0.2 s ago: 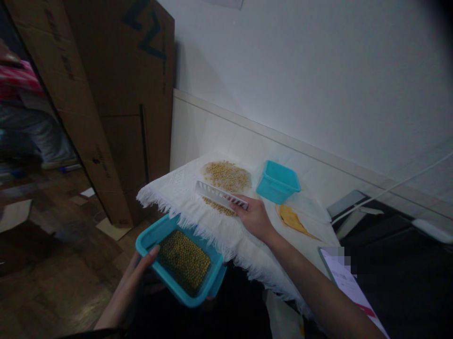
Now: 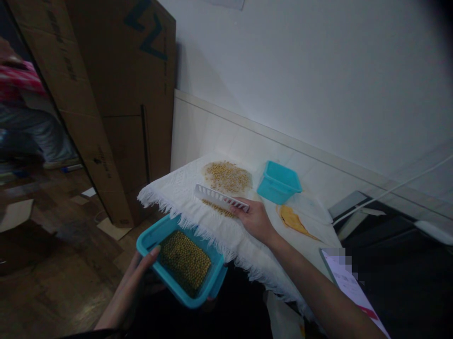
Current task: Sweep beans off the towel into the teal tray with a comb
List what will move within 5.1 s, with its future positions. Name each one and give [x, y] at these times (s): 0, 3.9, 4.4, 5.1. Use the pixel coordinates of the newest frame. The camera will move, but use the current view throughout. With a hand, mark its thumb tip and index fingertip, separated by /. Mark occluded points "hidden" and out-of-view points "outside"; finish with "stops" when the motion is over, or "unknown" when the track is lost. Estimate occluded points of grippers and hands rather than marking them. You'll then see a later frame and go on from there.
teal tray with beans: [181, 261] hidden hidden [192, 260]
white slotted plastic comb: [222, 199] [267, 237] [264, 239] [260, 231]
right hand: [229, 207]/[222, 200] [274, 245]/[267, 242] [272, 245]/[265, 244] [270, 241]/[262, 239]

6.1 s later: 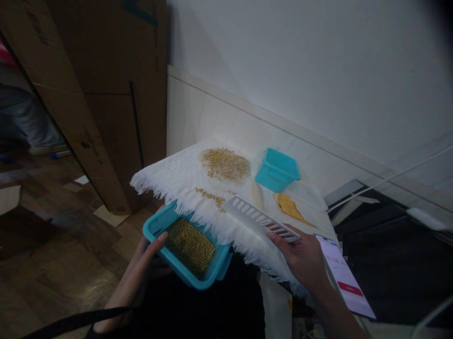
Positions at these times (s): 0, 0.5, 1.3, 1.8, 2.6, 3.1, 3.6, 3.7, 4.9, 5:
white slotted plastic comb: [262, 219] [249, 231] [259, 217] [245, 224] [258, 218] [251, 218] [255, 211] [255, 211] [251, 209] [250, 211]
right hand: [271, 228]/[262, 228] [259, 235]/[250, 233] [268, 225]/[261, 224] [256, 229]/[247, 226] [266, 229]/[259, 226] [258, 227]/[251, 226] [262, 222]/[257, 218] [262, 222]/[257, 219] [259, 219]/[253, 217] [258, 220]/[252, 218]

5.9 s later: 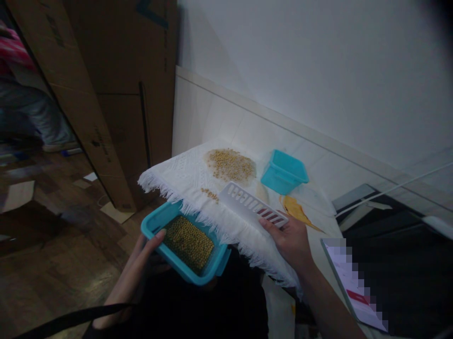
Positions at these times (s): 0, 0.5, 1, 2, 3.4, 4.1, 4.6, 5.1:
teal tray with beans: [185, 241] [183, 239] [184, 239] [181, 238] [177, 234] stops
white slotted plastic comb: [253, 206] [245, 210] [250, 205] [235, 206] [236, 197] [229, 189] [230, 196] [244, 198]
small batch of yellow beans: [210, 195] [208, 196] [209, 194] [203, 201] hidden [202, 191] hidden hidden
left hand: [166, 226]/[162, 224] [164, 224]/[160, 224] [164, 224]/[160, 222] [162, 223]/[157, 221] [158, 221]/[152, 222] stops
right hand: [261, 217]/[256, 215] [253, 221]/[247, 220] [258, 215]/[252, 212] [243, 218]/[237, 216] [244, 210]/[239, 205] [235, 202]/[230, 199] [238, 208]/[232, 203] [253, 208]/[248, 205]

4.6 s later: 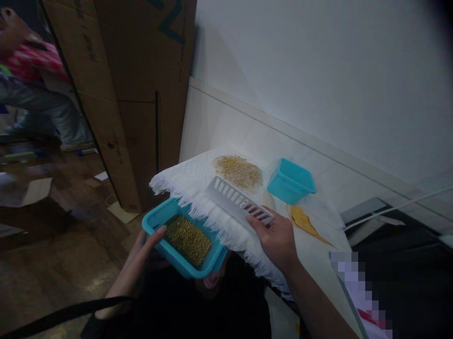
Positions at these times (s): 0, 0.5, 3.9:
teal tray with beans: [185, 238] [185, 238] [202, 250]
white slotted plastic comb: [239, 202] [252, 205] [251, 228]
left hand: [167, 222]/[161, 223] [169, 223]/[163, 222] [182, 230]/[176, 225]
right hand: [246, 214]/[240, 209] [261, 216]/[256, 212] [260, 237]/[251, 230]

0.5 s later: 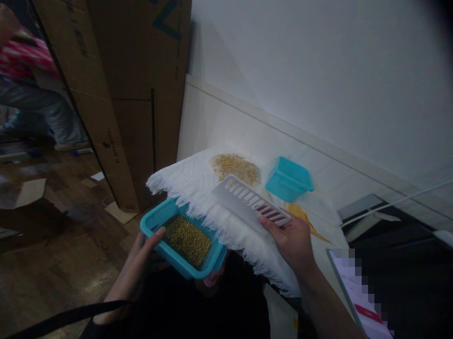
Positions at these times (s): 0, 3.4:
teal tray with beans: [183, 238] [200, 250]
white slotted plastic comb: [251, 203] [249, 227]
left hand: [167, 223]/[160, 222] [180, 230]/[174, 225]
right hand: [259, 214]/[254, 211] [258, 235]/[250, 228]

